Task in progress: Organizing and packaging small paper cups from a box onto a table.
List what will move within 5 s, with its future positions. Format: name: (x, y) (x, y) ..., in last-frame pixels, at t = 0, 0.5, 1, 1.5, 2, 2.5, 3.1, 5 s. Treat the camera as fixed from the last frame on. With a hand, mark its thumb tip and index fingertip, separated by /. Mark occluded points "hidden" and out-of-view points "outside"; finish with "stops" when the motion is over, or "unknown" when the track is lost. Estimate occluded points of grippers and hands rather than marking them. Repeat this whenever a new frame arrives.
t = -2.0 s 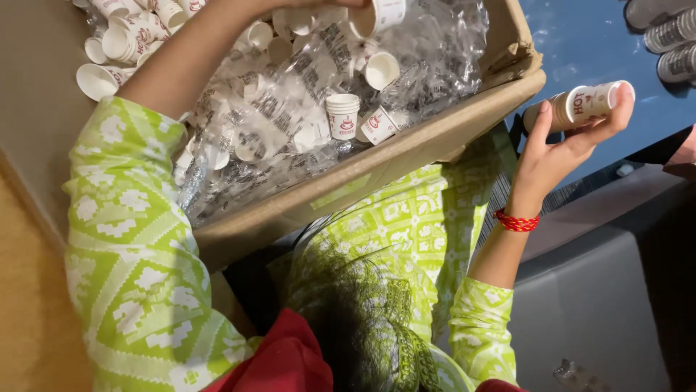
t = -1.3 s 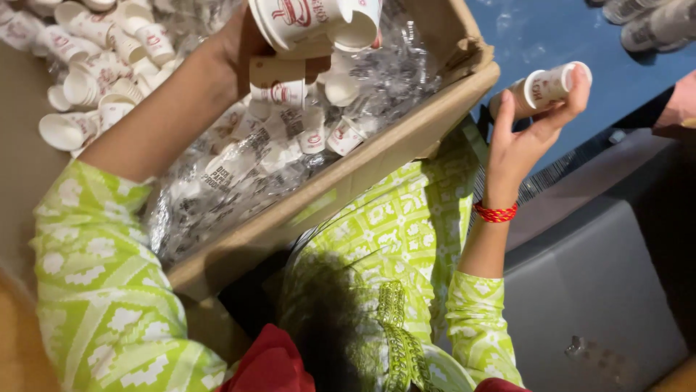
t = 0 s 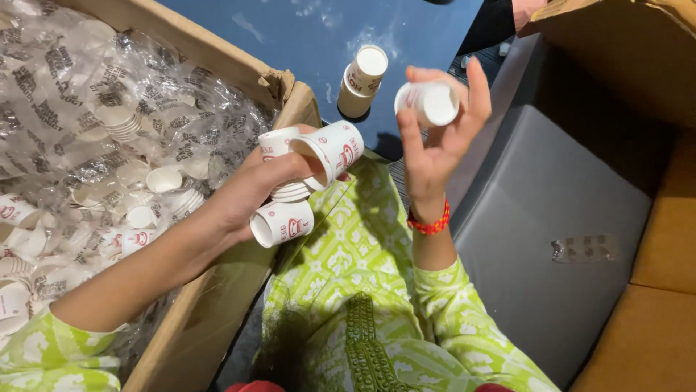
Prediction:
bunch of white paper cups: (299, 174) (294, 174) (287, 177) (289, 172) (281, 159) (295, 148) (302, 157) hidden
left hand: (308, 166)/(327, 140) (310, 162)/(320, 146) (318, 150)/(320, 157) (290, 118)/(315, 157) (260, 111)/(303, 143) (293, 136)/(304, 127) (294, 179)/(306, 108) unknown
right hand: (394, 112)/(464, 72) (338, 80)/(362, 39) (340, 144)/(381, 103) (339, 79)/(352, 23) (278, 235)/(281, 206) (352, 67)/(405, 28) (307, 177)/(314, 140) (340, 112)/(396, 68)

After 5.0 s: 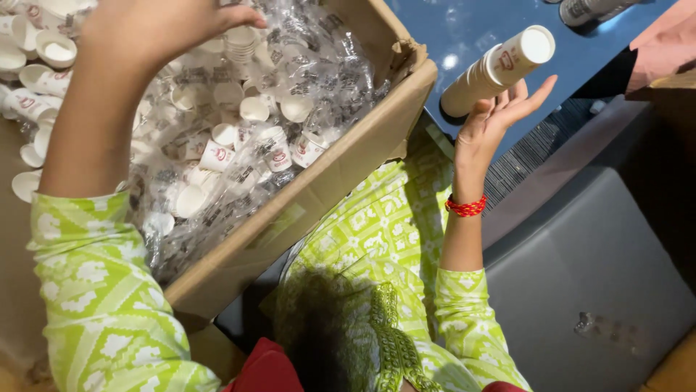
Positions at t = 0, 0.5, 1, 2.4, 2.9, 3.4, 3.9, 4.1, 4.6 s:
tall stack of paper cups: (496, 74) (496, 74) (496, 74) (476, 56) (475, 106) (469, 121) (504, 95) (481, 111) (453, 111)
clear printed plastic sleeve: hidden hidden (531, 36) (504, 31) (473, 114) (482, 124) (517, 96) (488, 113) (457, 113)
right hand: (476, 103)/(547, 82) (527, 121)/(564, 94) (503, 168)/(572, 128) (481, 79)/(489, 69) (543, 75)/(542, 74) (491, 124)/(505, 99) (592, 82)/(563, 93) (545, 86)/(522, 103) (526, 70)/(531, 69)

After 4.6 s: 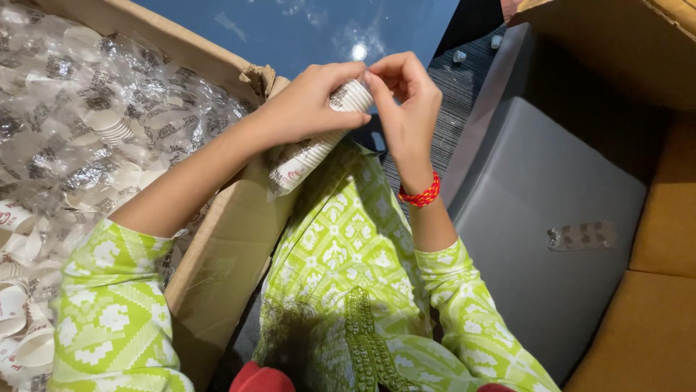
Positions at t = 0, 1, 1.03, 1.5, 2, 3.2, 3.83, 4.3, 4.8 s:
tall stack of paper cups: (320, 136) (389, 26) (389, 23) outside outside stops
clear printed plastic sleeve: (316, 139) (389, 26) (389, 23) outside outside stops
stack of white paper cups: hidden hidden hidden hidden hidden hidden (179, 130) (284, 120) (308, 97)
left hand: (364, 118)/(360, 80) (304, 14)/(327, 42) (304, 14)/(327, 42) (307, 15)/(335, 44) (137, 73)/(164, 47) (146, 142)/(139, 133) (298, 136)/(262, 75) (317, 143)/(314, 96) (206, 114)/(200, 100)
right hand: (371, 72)/(375, 70) (371, 51)/(393, 35) (373, 44)/(396, 29) (368, 4)/outside (361, 107)/(370, 74) (358, 108)/(363, 76) (353, 108)/(355, 84) (320, 141)/(324, 96) (326, 110)/(358, 75)

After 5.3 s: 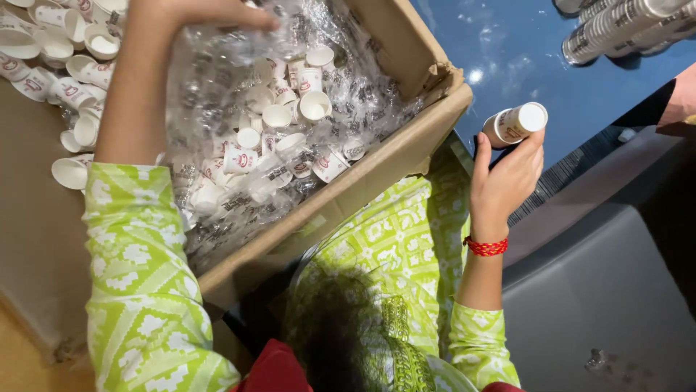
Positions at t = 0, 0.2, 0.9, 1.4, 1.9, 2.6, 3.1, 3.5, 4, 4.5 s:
bunch of white paper cups: hidden hidden hidden hidden hidden hidden (325, 69) (323, 92) (313, 48) (434, 89)
left hand: (278, 31)/(269, 15) (258, 39)/(263, 22) (284, 153)/(314, 126) (312, 160)/(327, 137) (279, 53)/(314, 54) (309, 125)/(328, 70) (326, 95)/(302, 7) (323, 103)/(329, 61) (297, 67)/(310, 32) (418, 157)/(474, 99)
right hand: (480, 136)/(541, 120) (480, 136)/(539, 120) (482, 133)/(526, 118) (487, 131)/(530, 118) (487, 132)/(529, 117) (486, 133)/(515, 120) (491, 134)/(520, 121) (497, 140)/(530, 127) (506, 147)/(540, 135) (536, 162)/(574, 146)

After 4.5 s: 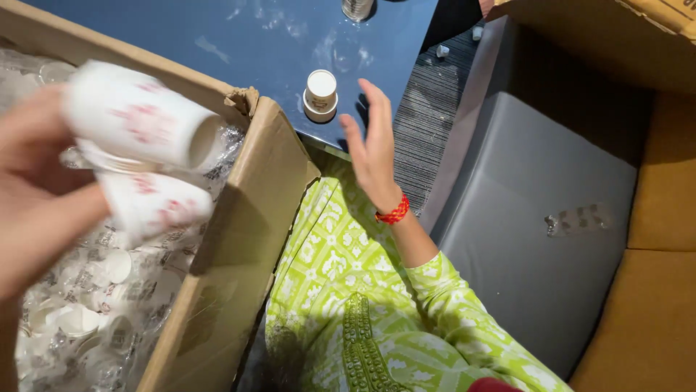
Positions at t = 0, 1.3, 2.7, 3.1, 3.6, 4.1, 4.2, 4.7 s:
bunch of white paper cups: (144, 147) (265, 106) (261, 112) (290, 124) (304, 128) (297, 134) (296, 132) (324, 95)
left hand: (183, 197)/(190, 130) (236, 94)/(256, 86) (247, 87)/(286, 85) (286, 120)/(288, 107) (304, 127)/(302, 119) (314, 144)/(299, 113) (309, 142)/(297, 108) (275, 113)/(285, 84)
right hand: (342, 120)/(360, 90) (350, 96)/(375, 64) (345, 66)/(387, 30) (324, 87)/(348, 48) (339, 139)/(349, 104) (317, 66)/(320, 35) (320, 78)/(323, 46) (309, 104)/(317, 68)

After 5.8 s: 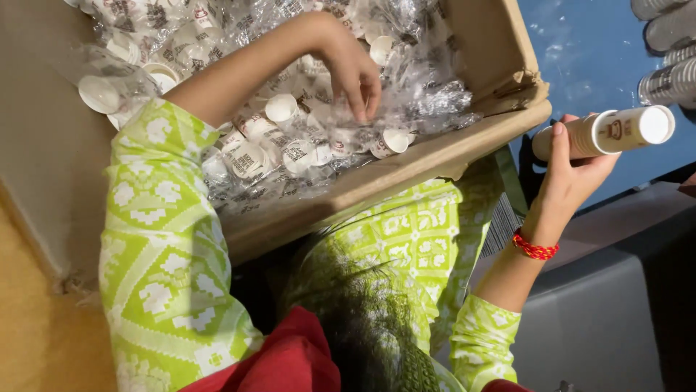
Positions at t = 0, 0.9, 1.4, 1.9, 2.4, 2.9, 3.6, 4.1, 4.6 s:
stack of white paper cups: (598, 134) (598, 134) (598, 134) (598, 134) (598, 134) (598, 134) (598, 134) (598, 134) (630, 146)
bunch of white paper cups: hidden hidden hidden hidden outside (549, 155) (596, 200) (611, 156) (609, 151)
short stack of white paper cups: hidden hidden hidden hidden hidden (596, 156) (676, 227) outside (688, 144)
left hand: (361, 113)/(365, 101) (356, 93)/(369, 48) (387, 65)/(382, 26) (366, 65)/(366, 29) (386, 1)/(389, 3) (604, 130)/(603, 124) (664, 186)/(659, 158) (663, 94)/(660, 143) (655, 100)/(651, 153)
right hand: (559, 126)/(596, 118) (559, 130)/(599, 122) (560, 127)/(602, 120) (561, 124)/(605, 117) (566, 139)/(613, 132) (636, 212)/(679, 190) (674, 241)/outside (670, 131)/outside (619, 143)/outside

